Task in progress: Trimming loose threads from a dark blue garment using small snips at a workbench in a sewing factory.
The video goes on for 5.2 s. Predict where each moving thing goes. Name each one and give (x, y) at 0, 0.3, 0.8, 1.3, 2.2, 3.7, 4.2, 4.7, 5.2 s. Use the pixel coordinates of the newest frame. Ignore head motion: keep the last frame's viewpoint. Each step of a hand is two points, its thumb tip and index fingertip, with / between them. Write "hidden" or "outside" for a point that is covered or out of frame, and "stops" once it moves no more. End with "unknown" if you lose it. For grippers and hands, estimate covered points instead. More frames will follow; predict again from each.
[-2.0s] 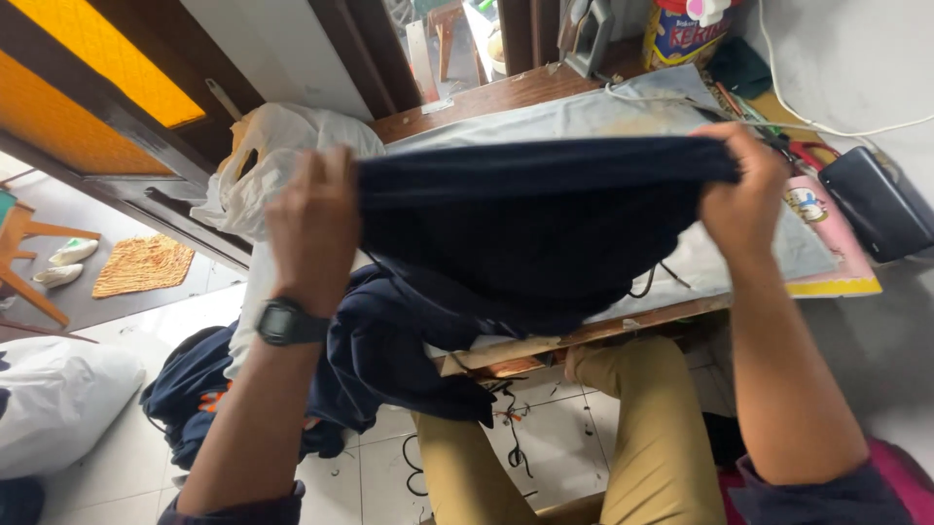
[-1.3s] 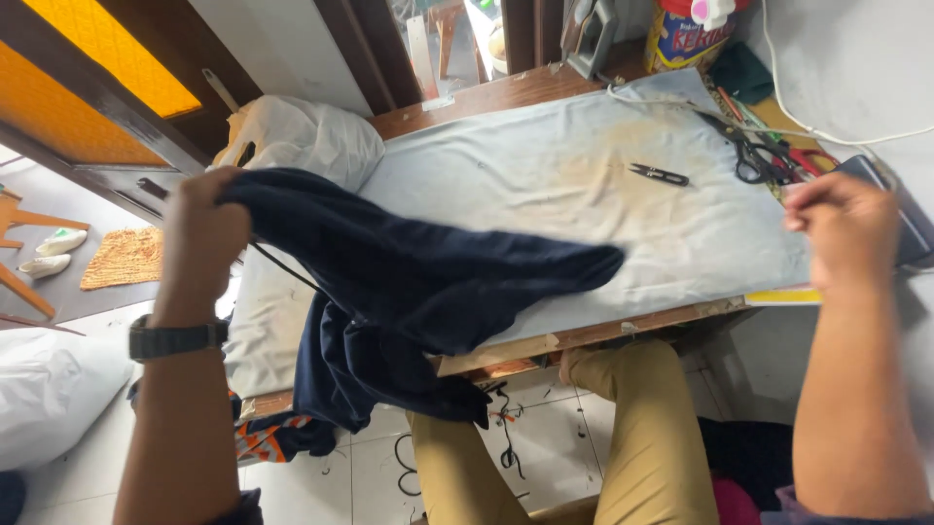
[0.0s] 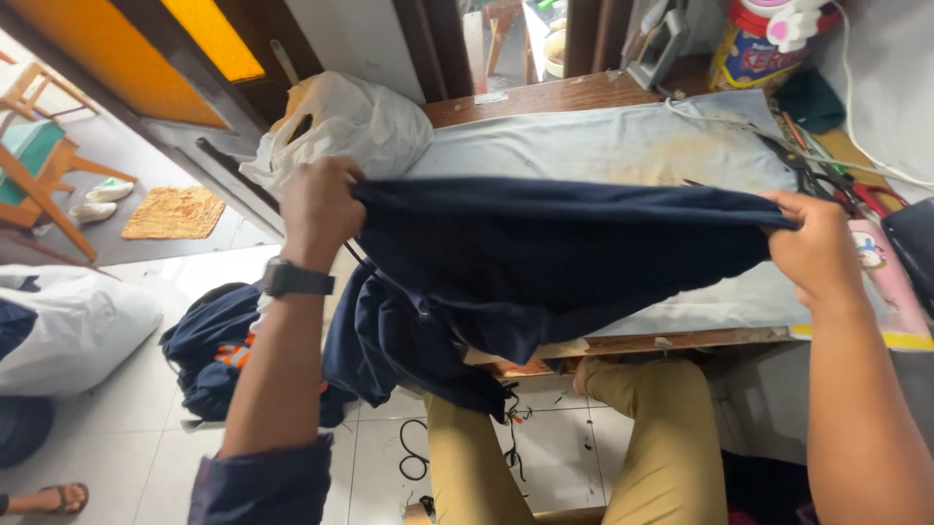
dark blue hooded garment: (489, 277) (451, 294) (485, 275) (491, 269) (502, 289) (485, 280) (464, 265) (449, 263) (442, 294)
left hand: (347, 205)/(367, 190) (581, 313)/(582, 231) (433, 141)/(466, 114) (416, 98)/(450, 62) (450, 177)/(465, 153) (420, 163)/(447, 141) (324, 97)/(348, 60) (317, 86)/(341, 64) (585, 236)/(595, 219)
right hand: (759, 217)/(745, 202) (615, 273)/(596, 228) (589, 320)/(585, 329) (647, 293)/(637, 274) (653, 294)/(630, 292) (654, 337)/(640, 331) (764, 411)/(765, 408) (825, 462)/(826, 453) (589, 338)/(610, 284)

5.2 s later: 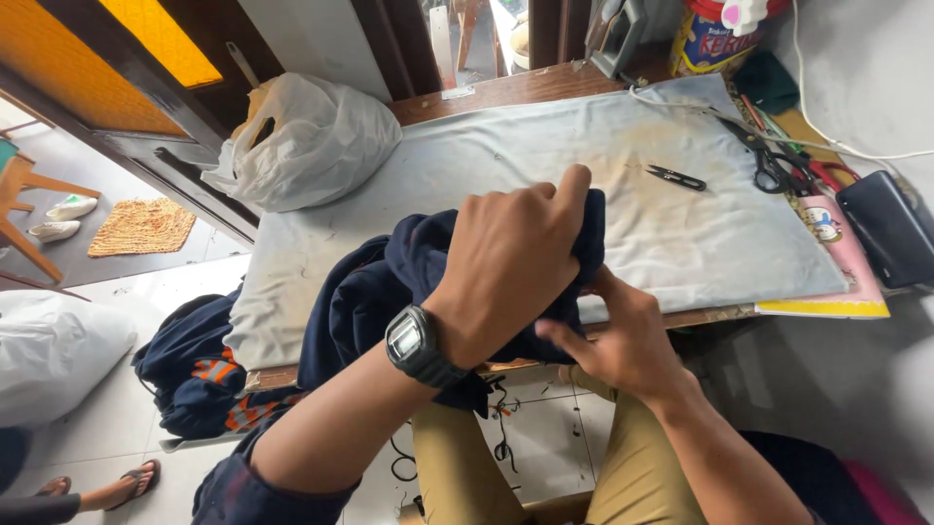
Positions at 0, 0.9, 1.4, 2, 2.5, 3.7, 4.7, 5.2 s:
dark blue hooded garment: (401, 292) (462, 262) (454, 260) (462, 261) (457, 259) (457, 259) (438, 261) (439, 258)
small black thread snips: (677, 178) hidden hidden hidden (669, 176) (676, 210) (613, 251) (604, 261)
left hand: (546, 226)/(554, 209) (313, 240)/(329, 204) (255, 240)/(257, 224) (259, 212)/(247, 247) (377, 215)/(349, 198) (547, 209)/(541, 222) (577, 219)/(573, 234) (577, 216)/(564, 242)
right hand: (559, 327)/(578, 273) (799, 185)/(774, 146) (811, 187)/(809, 166) (782, 180)/(780, 162) (656, 186)/(662, 154) (672, 212)/(660, 210) (594, 247)/(593, 235) (580, 256)/(579, 244)

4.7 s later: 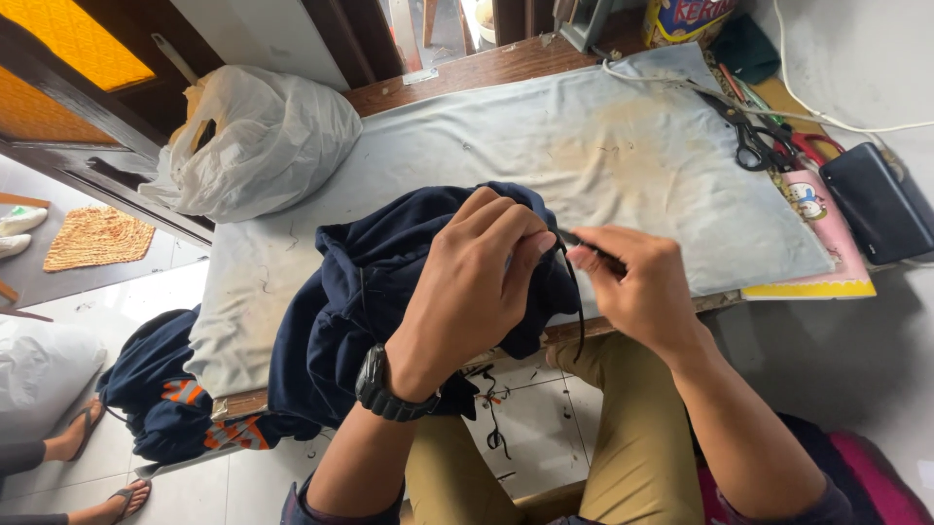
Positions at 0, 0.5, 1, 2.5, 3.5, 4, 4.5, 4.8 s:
dark blue hooded garment: (394, 292) (392, 293) (388, 295) (374, 301) (420, 292) stops
small black thread snips: (593, 252) (583, 265) (587, 274) (589, 279) (638, 265) (617, 279) (626, 283) (604, 287)
left hand: (549, 233)/(545, 251) (547, 236)/(535, 265) (554, 241)/(540, 265) (563, 235)/(558, 264) (590, 276)/(574, 266) (562, 266)/(545, 278) (543, 278)/(530, 293) (538, 270)/(524, 286)
right hand: (572, 251)/(570, 237) (557, 263)/(555, 249) (558, 280)/(561, 255) (567, 278)/(577, 272) (626, 267)/(623, 260) (600, 277)/(603, 267) (611, 283)/(613, 270) (591, 292)/(594, 274)

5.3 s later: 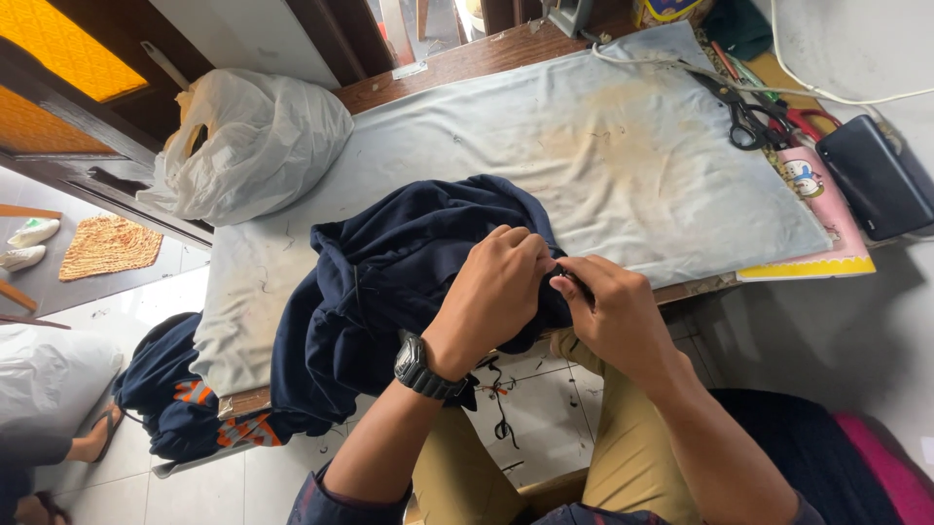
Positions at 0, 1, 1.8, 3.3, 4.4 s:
small black thread snips: (575, 281) (577, 284) (617, 260) (617, 251) (599, 342)
left hand: (540, 262)/(533, 276) (539, 264)/(540, 278) (546, 278)/(539, 265) (542, 298)/(539, 296) (541, 270)/(537, 277)
right hand: (555, 278)/(553, 263) (560, 285)/(559, 270) (598, 261)/(604, 251) (600, 252)/(607, 242) (586, 352)/(592, 340)

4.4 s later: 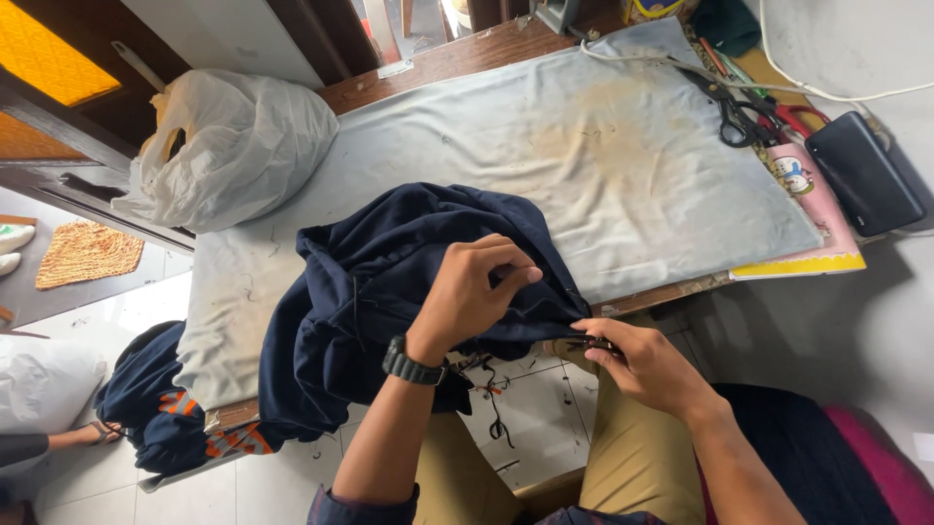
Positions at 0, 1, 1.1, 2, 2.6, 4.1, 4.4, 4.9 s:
small black thread snips: (595, 343) (574, 318) (571, 319) (512, 336) (532, 307) (536, 344) (539, 356) (527, 370)
left hand: (536, 272)/(532, 279) (501, 325)/(499, 312) (497, 320)/(497, 312) (489, 314)/(477, 325) (474, 328)/(459, 355) (480, 389)/(452, 376) (475, 371)/(480, 378) (455, 380)/(452, 373)
right hand: (582, 353)/(589, 341) (558, 325)/(563, 307) (557, 328)/(562, 308) (508, 343)/(510, 328) (517, 312)/(519, 305) (531, 333)/(518, 359) (528, 345)/(518, 368) (511, 384)/(506, 366)

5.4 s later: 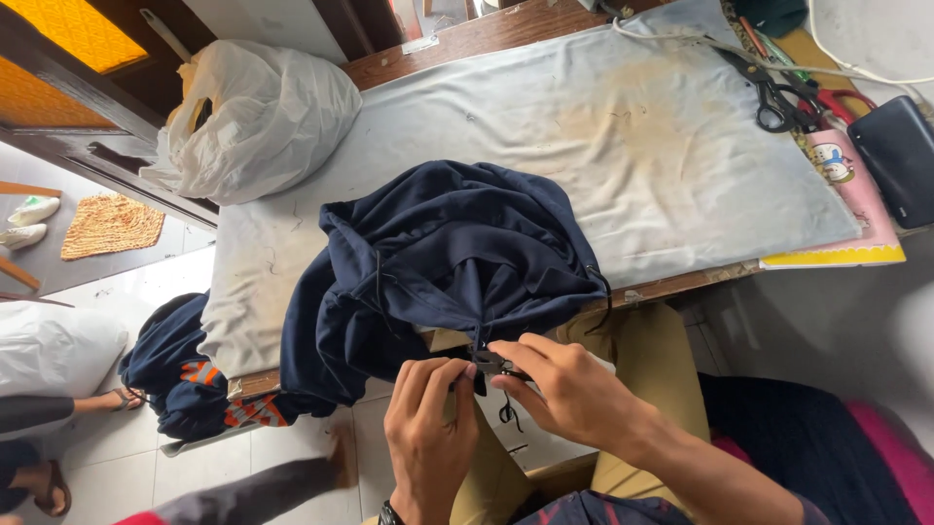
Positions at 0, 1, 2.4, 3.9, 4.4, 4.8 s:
small black thread snips: (504, 365) (579, 333) (575, 340) (497, 348) (542, 307) (558, 312)
left hand: (463, 365)/(469, 371) (530, 367)/(517, 386) (488, 334)/(494, 343) (458, 337)/(463, 343) (449, 373)/(456, 397) (489, 351)/(474, 348)
right hand: (495, 384)/(492, 346) (561, 342)/(560, 318) (558, 352)/(559, 324) (484, 358)/(485, 333) (526, 316)/(523, 301) (539, 317)/(540, 302)

